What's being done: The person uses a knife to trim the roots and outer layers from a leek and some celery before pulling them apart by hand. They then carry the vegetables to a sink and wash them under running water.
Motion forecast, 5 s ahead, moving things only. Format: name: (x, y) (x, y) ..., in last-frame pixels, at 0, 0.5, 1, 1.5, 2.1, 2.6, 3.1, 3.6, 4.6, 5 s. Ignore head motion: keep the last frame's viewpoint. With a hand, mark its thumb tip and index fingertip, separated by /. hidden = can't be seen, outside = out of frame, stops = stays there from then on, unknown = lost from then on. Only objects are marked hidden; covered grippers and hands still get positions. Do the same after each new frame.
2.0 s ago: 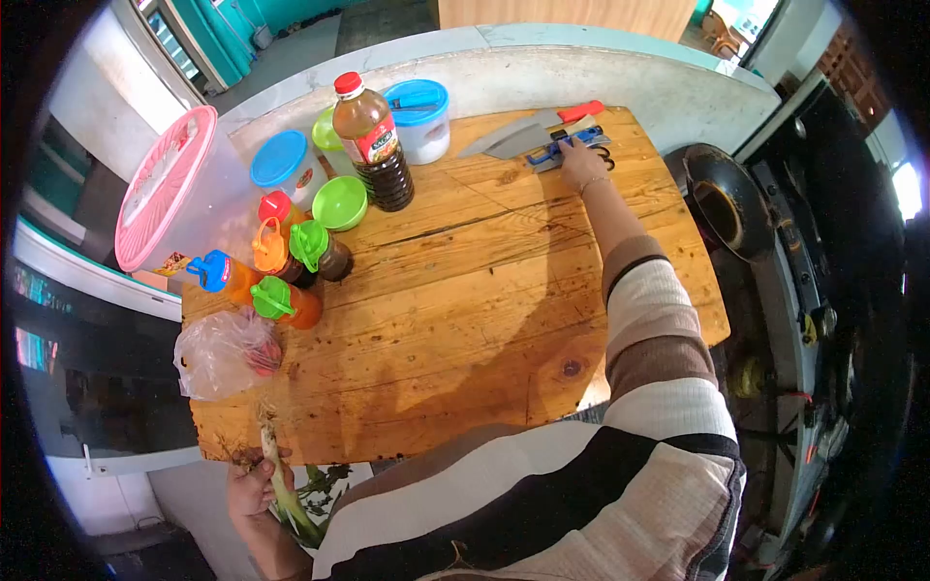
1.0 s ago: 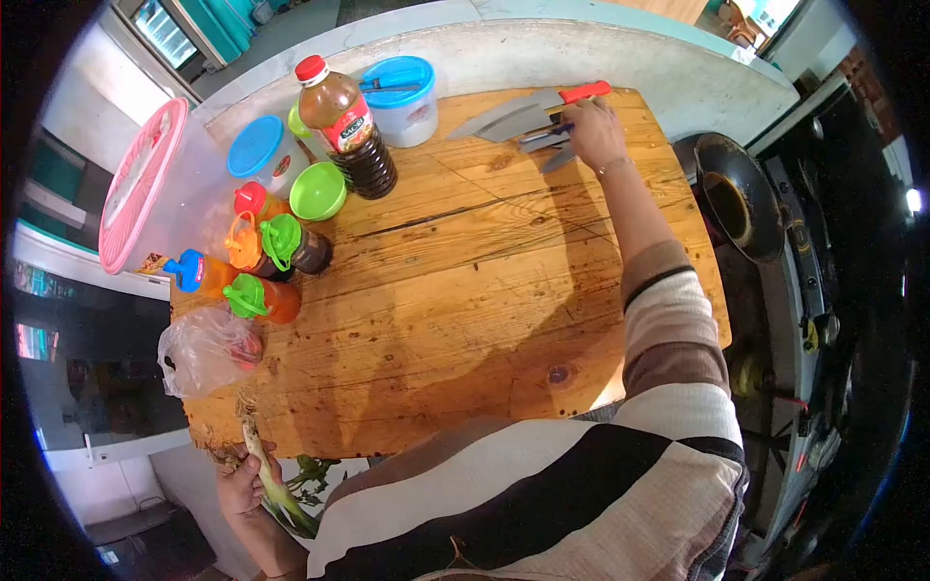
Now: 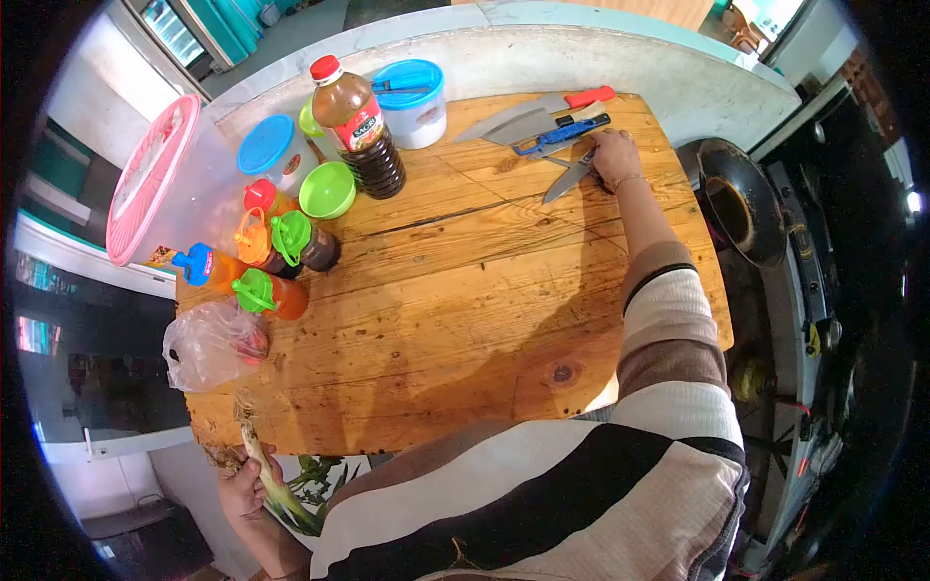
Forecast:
steel kitchen knife: (578, 171) (583, 165) (595, 178) (322, 365) (205, 490) (188, 496) (174, 497) (150, 490) (186, 580) outside
leek: (272, 485) (272, 484) (266, 481) (268, 490) (236, 549) (227, 555) (219, 550) (196, 548) outside outside
celery bunch with roots: (307, 484) (305, 481) (291, 490) (252, 483) (224, 537) (219, 547) (206, 538) (185, 541) outside outside
leek root end: (243, 405) (243, 404) (247, 407) (253, 418) (213, 507) (196, 511) (183, 511) (165, 514) outside outside
left hand: (250, 461)/(262, 448) (249, 456)/(260, 443) (253, 452)/(265, 438) (261, 462)/(270, 454) (231, 531)/(235, 524) (219, 535)/(223, 529) (202, 529)/(208, 524) (175, 529)/(185, 527) outside outside
right hand: (600, 149)/(596, 146) (598, 152)/(595, 147) (598, 176)/(595, 164) (333, 386)/(328, 374) (215, 518)/(223, 512) (195, 519)/(203, 517) (186, 519)/(190, 515) (151, 499)/(160, 496) outside outside

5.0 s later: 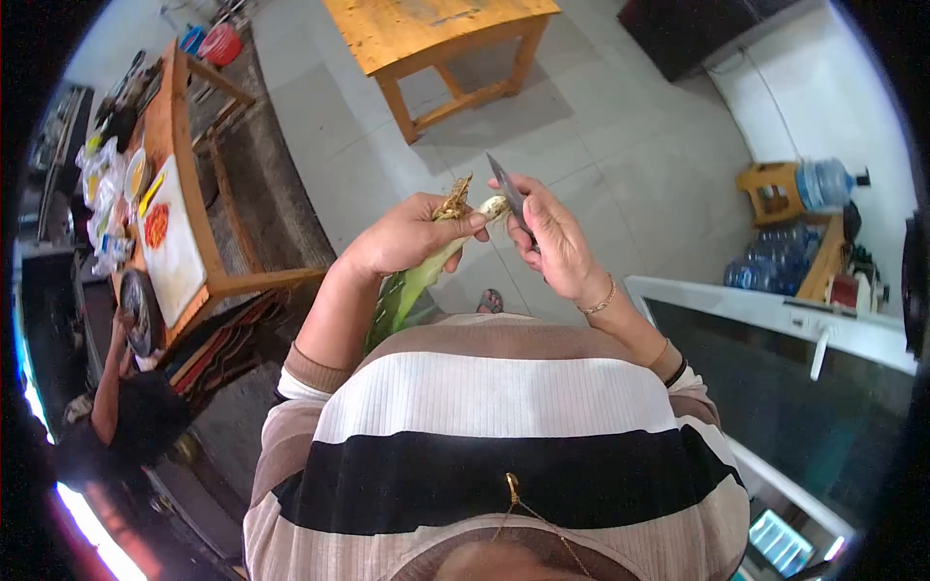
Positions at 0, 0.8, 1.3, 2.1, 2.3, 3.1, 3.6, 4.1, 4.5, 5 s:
steel kitchen knife: (514, 200) (275, 76) (258, 36) outside outside (171, 30) (170, 14) (189, 12) (211, 36) (210, 21)
leek: (427, 270) (241, 154) (230, 97) (229, 33) (218, 38) (157, 61) (157, 44) (152, 49) (149, 54) (159, 40)
celery bunch with roots: (440, 222) (246, 121) (234, 72) (227, 23) (215, 28) (154, 58) (151, 47) (147, 52) (144, 58) (154, 46)
leek root end: (511, 202) (280, 80) (260, 37) outside outside (164, 40) (162, 26) (184, 21) (211, 40) (201, 26)
left hand: (486, 219)/(483, 240) (265, 102)/(275, 120) (249, 52)/(258, 67) (243, 4)/(251, 13) (228, 11)/(237, 15) (161, 45)/(169, 49) (157, 35)/(166, 34) (153, 41)/(159, 43) (150, 46)/(156, 48) (160, 31)/(165, 33)
right hand: (537, 194)/(497, 189) (278, 65)/(277, 86) (258, 27)/(259, 42) outside outside/(240, 2) (165, 43)/(168, 42) (165, 23)/(168, 23) (186, 20)/(188, 20) (209, 39)/(210, 43) (205, 28)/(210, 28)

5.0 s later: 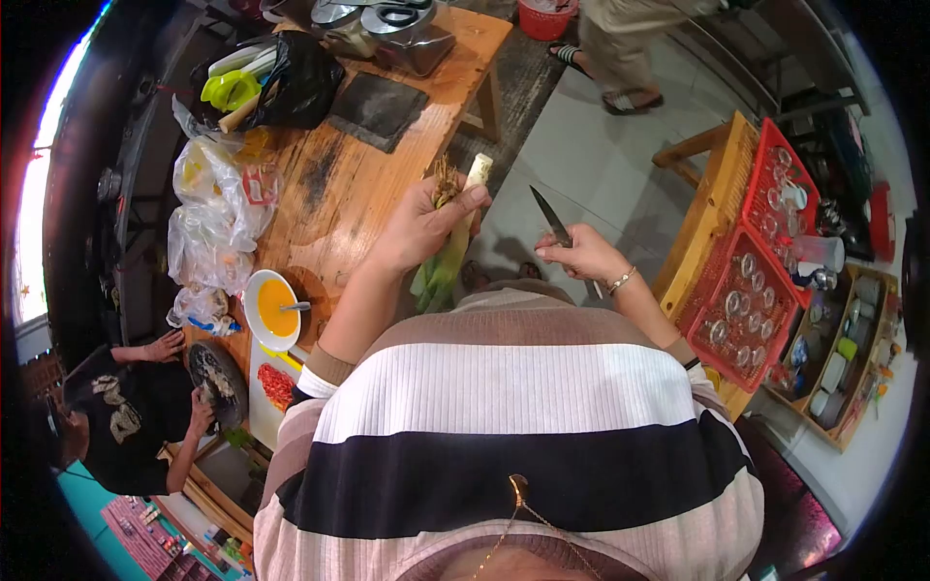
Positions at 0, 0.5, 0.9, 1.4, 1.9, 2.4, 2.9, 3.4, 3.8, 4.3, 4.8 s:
steel kitchen knife: (562, 237) (588, 221) (614, 204) (617, 176) (681, 110) (658, 47) outside outside outside outside (531, 9)
leek: (455, 240) (541, 215) (568, 196) (567, 165) (601, 87) (569, 18) outside outside outside outside (539, 20)
celery bunch with roots: (432, 240) (508, 174) (520, 216) (536, 174) (575, 92) (543, 20) outside outside outside outside (504, 68)
leek root end: (545, 234) (573, 230) (593, 209) (637, 146) (664, 106) (645, 49) outside hidden hidden hidden hidden
left hand: (483, 189)/(484, 209) (541, 132)/(541, 155) (572, 176)/(561, 181) (583, 153)/(576, 160) (604, 67)/(598, 77) (566, 1)/(564, 12) outside outside outside outside (473, 31)/(474, 40)
right hand: (542, 252)/(545, 254) (549, 250)/(559, 228) (574, 225)/(580, 215) (575, 187)/(583, 188) (668, 114)/(658, 109) (650, 54)/(643, 53) outside outside outside outside (549, 31)/(540, 33)

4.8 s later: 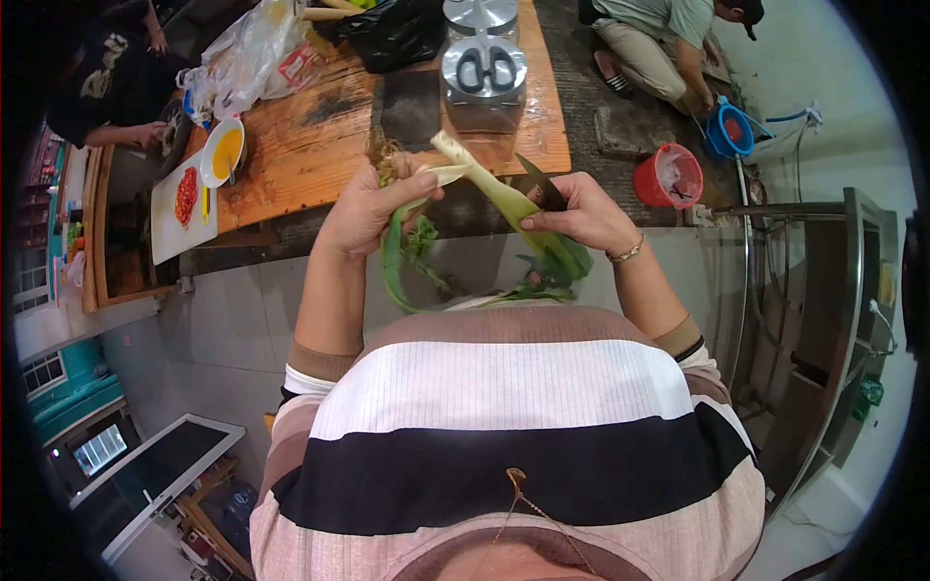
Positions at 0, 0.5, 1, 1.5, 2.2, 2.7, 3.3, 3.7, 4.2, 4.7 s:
steel kitchen knife: (549, 193) (534, 220) (554, 209) (378, 159) (459, 172) (612, 183) (620, 202) (596, 215) (563, 156) (449, 86)
leek: (520, 214) (502, 248) (517, 231) (332, 184) (325, 255) (300, 247) (332, 137) (366, 139) (365, 159) (365, 159)
celery bunch with roots: (410, 227) (318, 272) (263, 301) (308, 251) (284, 268) (264, 256) (318, 141) (307, 152) (247, 190) (308, 194)
outer leek leaf: (392, 240) (297, 282) (245, 313) (308, 276) (267, 299) (247, 287) (254, 163) (268, 169) (235, 205) (324, 211)
outer leek leaf: hidden hidden hidden hidden (469, 215) (593, 220) (600, 242) (578, 250) (528, 203) (403, 163)
left hand: (430, 174)/(433, 178) (335, 246)/(337, 249) (260, 271)/(263, 263) (338, 225)/(336, 199) (311, 282)/(311, 272) (288, 274)/(287, 265) (348, 138)/(340, 118) (383, 106)/(356, 105) (241, 118)/(242, 125) (322, 92)/(330, 120)
right hand: (529, 226)/(525, 217) (522, 263)/(525, 248) (536, 246)/(538, 232) (341, 192)/(345, 188) (432, 205)/(449, 209) (578, 209)/(586, 211) (584, 218)/(589, 221) (565, 224)/(566, 231) (537, 150)/(523, 166) (410, 86)/(404, 96)

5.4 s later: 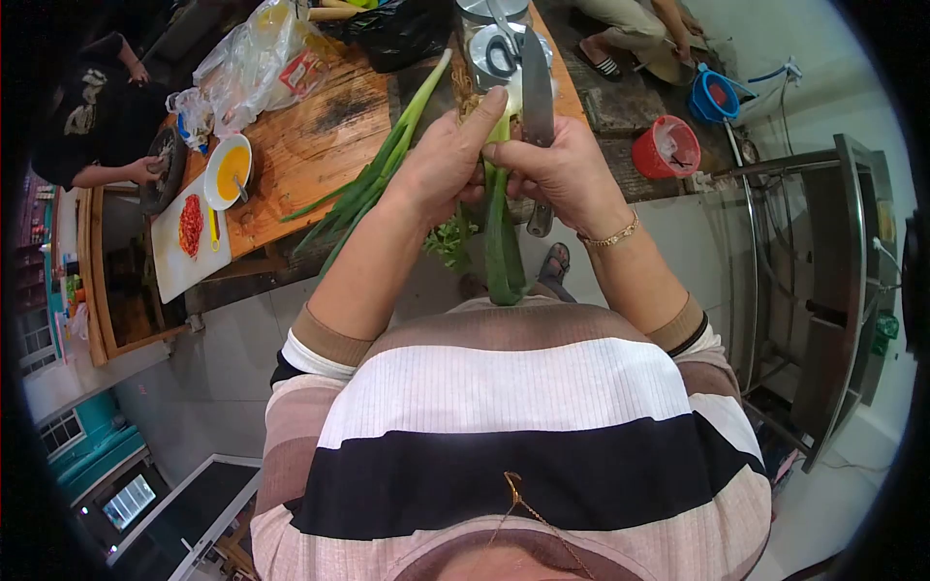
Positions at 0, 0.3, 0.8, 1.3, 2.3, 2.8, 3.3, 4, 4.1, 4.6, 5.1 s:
steel kitchen knife: (538, 128) (625, 139) (691, 137) (690, 151) (752, 130) (627, 115) (612, 138) (414, 200) (409, 202) (417, 192) (547, 150)
celery bunch with roots: (456, 211) (514, 207) (606, 179) (652, 184) (611, 147) (580, 165) (343, 255) (281, 276) (277, 279) (272, 285) (335, 261)
outer leek leaf: (496, 225) (549, 219) (642, 173) (668, 202) (643, 131) (615, 127) (395, 202) (309, 223) (304, 226) (304, 225) (401, 210)
outer leek leaf: (503, 225) (563, 214) (647, 171) (669, 204) (648, 136) (620, 131) (403, 205) (313, 225) (308, 228) (308, 227) (410, 225)
left hand: (501, 94)/(504, 132) (576, 157)/(566, 174) (642, 168)/(631, 170) (679, 179)/(666, 177) (591, 68)/(598, 67) (559, 84)/(560, 85) (280, 217)/(285, 208) (226, 234)/(232, 220) (225, 240)/(232, 225) (225, 249)/(233, 234) (302, 232)/(316, 220)
right hand: (494, 146)/(494, 144) (590, 134)/(588, 139) (697, 145)/(676, 163) (699, 158)/(683, 170) (753, 98)/(747, 110) (631, 154)/(606, 147) (600, 162)/(599, 182) (383, 159)/(387, 221) (380, 159)/(386, 221) (399, 148)/(406, 201) (561, 120)/(545, 163)

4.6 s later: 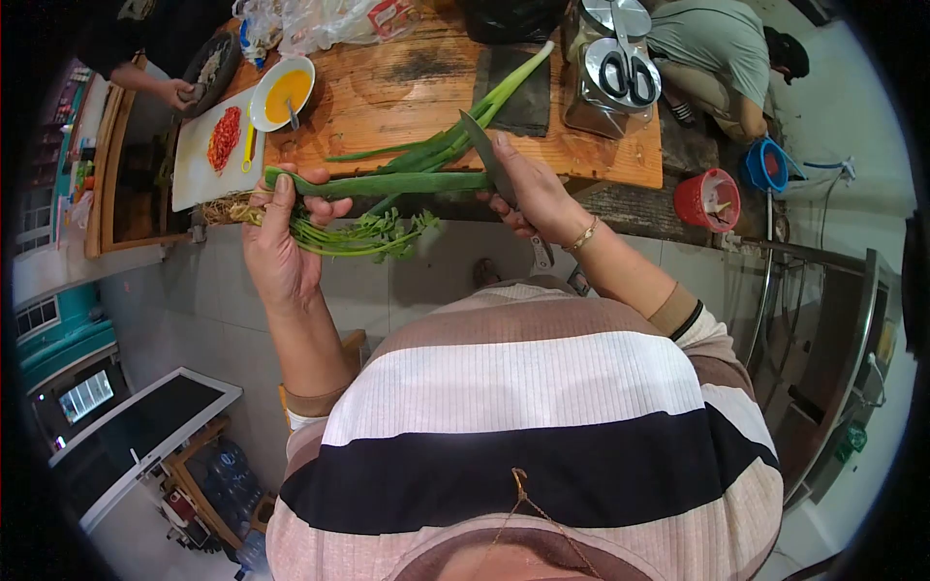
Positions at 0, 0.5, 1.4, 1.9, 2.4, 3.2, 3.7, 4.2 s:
steel kitchen knife: (503, 183) (630, 181) (792, 218) (760, 218) (609, 183) (382, 113) (413, 103) (349, 122)
celery bunch with roots: (323, 237) (429, 242) (562, 235) (576, 262) (531, 247) (271, 243) (251, 235) (316, 138)
outer leek leaf: (385, 184) (537, 221) (618, 186) (631, 209) (596, 222) (345, 130) (370, 105) (321, 67)
outer leek leaf: (389, 187) (536, 241) (619, 201) (631, 227) (594, 224) (353, 132) (375, 106) (322, 68)
left hand: (277, 182)/(291, 167) (401, 200)/(419, 190) (506, 151)/(510, 135) (527, 186)/(526, 165) (523, 168)/(520, 161) (250, 182)/(268, 177) (234, 174)/(254, 170) (295, 78)/(309, 77)
right hand: (502, 133)/(485, 186) (654, 158)/(622, 192) (784, 192)/(784, 200) (759, 195)/(752, 201) (595, 218)/(576, 210) (358, 105)/(365, 113) (396, 89)/(396, 90) (328, 135)/(331, 148)

